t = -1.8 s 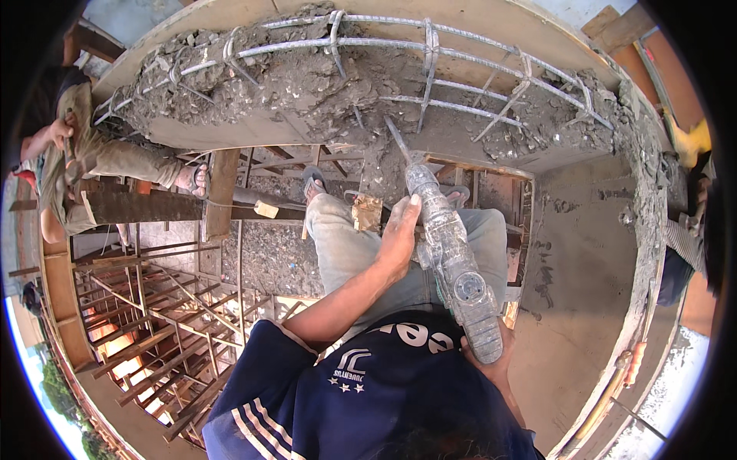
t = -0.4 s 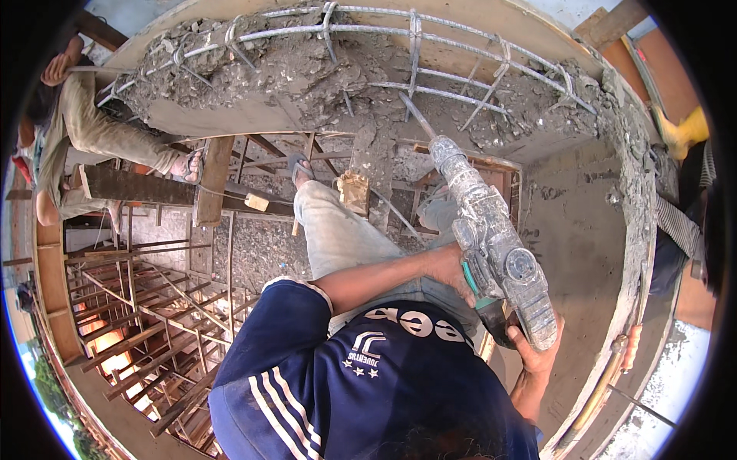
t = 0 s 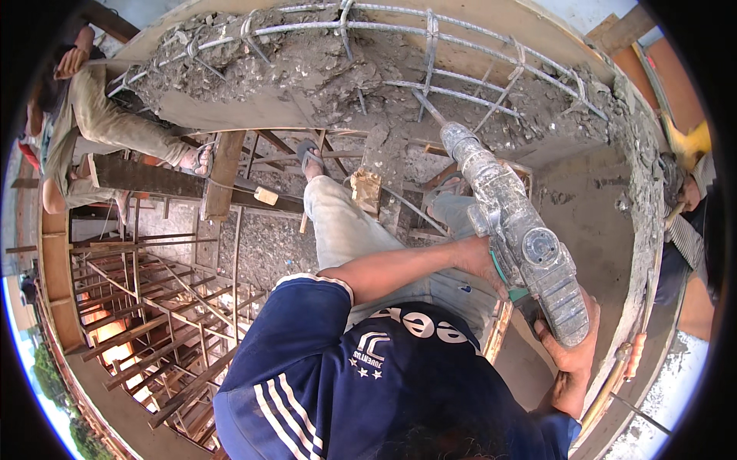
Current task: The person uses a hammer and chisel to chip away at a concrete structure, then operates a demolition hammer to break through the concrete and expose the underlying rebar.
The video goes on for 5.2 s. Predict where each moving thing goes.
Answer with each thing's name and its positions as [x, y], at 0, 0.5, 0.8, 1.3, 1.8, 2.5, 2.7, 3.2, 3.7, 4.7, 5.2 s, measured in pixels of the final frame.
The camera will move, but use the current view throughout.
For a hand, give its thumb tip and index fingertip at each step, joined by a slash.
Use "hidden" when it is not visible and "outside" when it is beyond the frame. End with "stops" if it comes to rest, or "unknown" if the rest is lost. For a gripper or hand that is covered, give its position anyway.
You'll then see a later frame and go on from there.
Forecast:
grey and teal demolition hammer: [515, 224] [545, 205] [470, 242] [454, 234] [449, 218] [438, 204] [449, 210] [483, 249] [525, 198] [434, 227] [437, 212]
left hand: [498, 306]/[526, 269] [531, 284]/[550, 243] [450, 306]/[467, 271] [353, 150]/[378, 180] [354, 162]/[368, 191] [352, 151]/[367, 181] [350, 150]/[365, 180] [356, 149]/[368, 177] [364, 156]/[372, 186] [357, 152]/[370, 181] [353, 153]/[366, 186]
right hand: [541, 327]/[549, 298] [586, 296]/[591, 260] [488, 338]/[501, 313] [458, 326]/[473, 301] [447, 310]/[462, 286] [429, 281]/[443, 258] [444, 294]/[457, 271] [492, 339]/[500, 313] [569, 292]/[581, 258] [421, 318]/[435, 293] [432, 296]/[444, 277]

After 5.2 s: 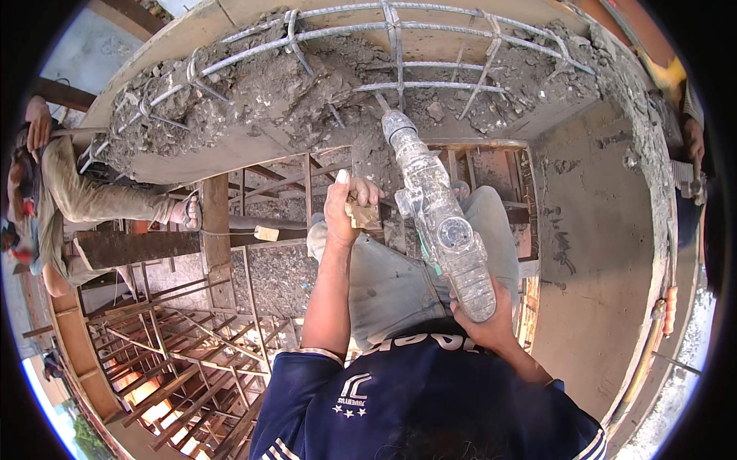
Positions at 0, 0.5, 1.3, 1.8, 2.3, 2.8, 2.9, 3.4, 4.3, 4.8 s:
grey and teal demolition hammer: [442, 216] [464, 238] [492, 260] [465, 276] [466, 267] [476, 221] [480, 214] [470, 201] [501, 202] [486, 198]
left hand: [339, 176]/[361, 206] [334, 170]/[353, 201] [338, 173]/[358, 202] [346, 169]/[365, 198] [360, 162]/[379, 189] [352, 170]/[372, 196] [347, 176]/[372, 195] [365, 181]/[357, 199] [373, 175]/[360, 169] [139, 286]/[130, 294]
right hand: [457, 306]/[465, 283] [483, 329]/[492, 301] [509, 358]/[518, 334] [494, 368]/[500, 341] [510, 349]/[515, 316] [526, 277]/[518, 251] [531, 265]/[522, 242] [512, 253]/[508, 236] [554, 251]/[545, 214] [538, 233]/[524, 212]

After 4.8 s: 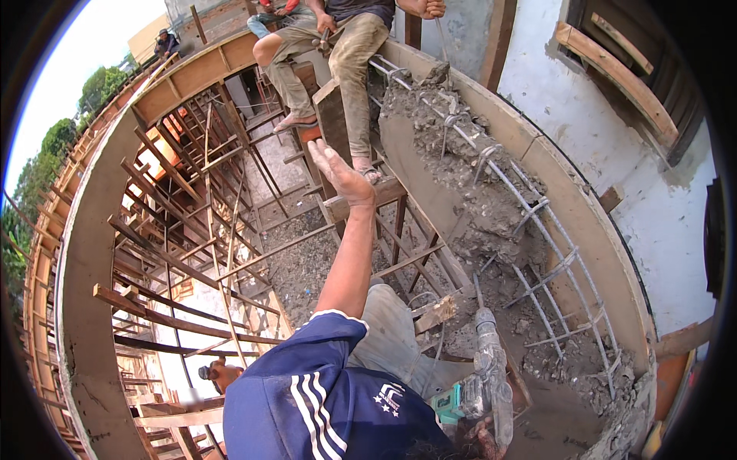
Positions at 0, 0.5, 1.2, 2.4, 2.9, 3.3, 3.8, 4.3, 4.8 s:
grey and teal demolition hammer: [486, 385] [488, 383] [482, 383] [484, 379] [491, 384] [488, 381] [495, 365] [487, 377] [486, 382]
left hand: [335, 160]/[317, 149] [417, 130]/[406, 113] [426, 149]/[413, 160] [460, 280]/[463, 279] [449, 250]/[467, 219] [342, 104]/[342, 94] [466, 236]/[461, 231] [475, 295]/[461, 314] [476, 289]/[459, 311]
right hand: [482, 431]/[489, 417] [482, 414]/[489, 401] [483, 419]/[489, 407] [488, 411]/[486, 406] [490, 415]/[488, 409] [485, 421]/[483, 416] [495, 421]/[492, 416] [491, 431]/[491, 422] [493, 431]/[497, 418]

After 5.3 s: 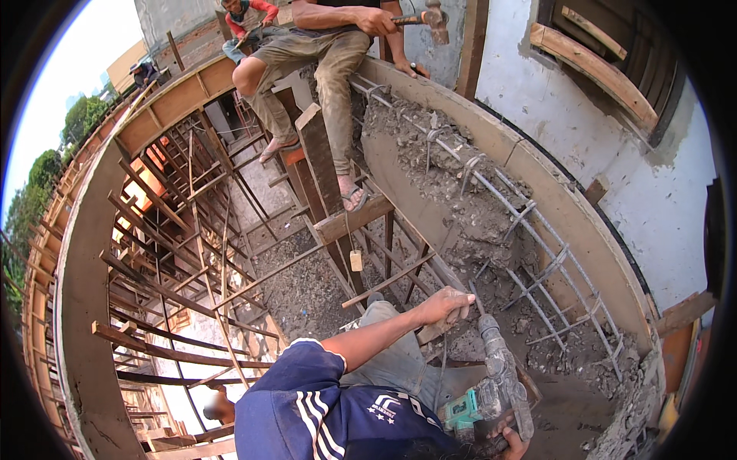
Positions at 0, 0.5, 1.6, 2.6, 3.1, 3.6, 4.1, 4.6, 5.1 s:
left hand: [472, 296]/[460, 317] [339, 213]/[342, 194] [449, 219]/[455, 219] [462, 247]/[494, 245] outside/[512, 429] [514, 367]/[514, 346] [491, 402]/[494, 386] [507, 309]/[501, 296] [545, 227]/[533, 198]

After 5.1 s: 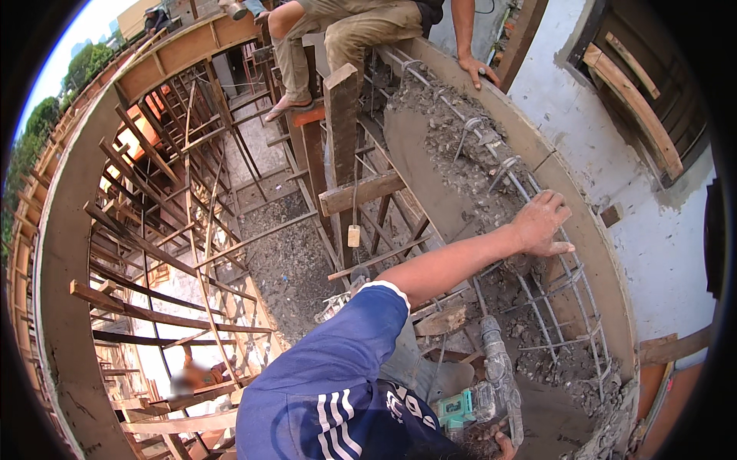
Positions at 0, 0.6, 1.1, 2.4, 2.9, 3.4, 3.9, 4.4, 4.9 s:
left hand: [569, 246]/[562, 214] [564, 237]/[552, 211] [564, 233]/[549, 216] stops
right hand: [496, 434]/[503, 416] [498, 429]/[504, 412] [498, 431]/[504, 415] [499, 425]/[504, 411] [497, 421]/[502, 407] [490, 410]/[495, 397] [492, 419]/[496, 406] [493, 425]/[496, 411] [493, 433]/[498, 421]

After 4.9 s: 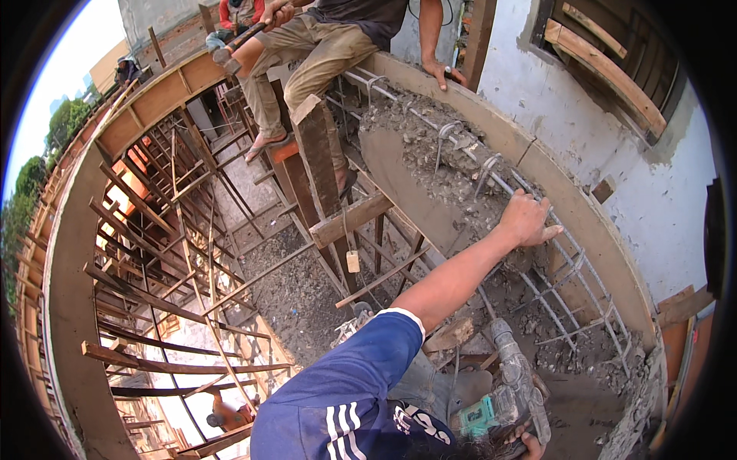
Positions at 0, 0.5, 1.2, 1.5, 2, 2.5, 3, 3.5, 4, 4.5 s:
left hand: [559, 231]/[538, 210] [556, 229]/[539, 211] [548, 220]/[535, 211] [548, 220]/[535, 211] [551, 223]/[540, 212] [548, 221]/[535, 210] [549, 222]/[534, 205] [545, 219]/[531, 206] [537, 210]/[525, 199] [526, 203]/[519, 192]
right hand: [522, 433]/[524, 419] [525, 439]/[527, 423] [521, 438]/[523, 423] [521, 438]/[524, 422] [525, 436]/[528, 422] [525, 434]/[526, 420] [522, 435]/[525, 419] [504, 437]/[511, 423] [507, 434]/[512, 423] [498, 435]/[508, 418]

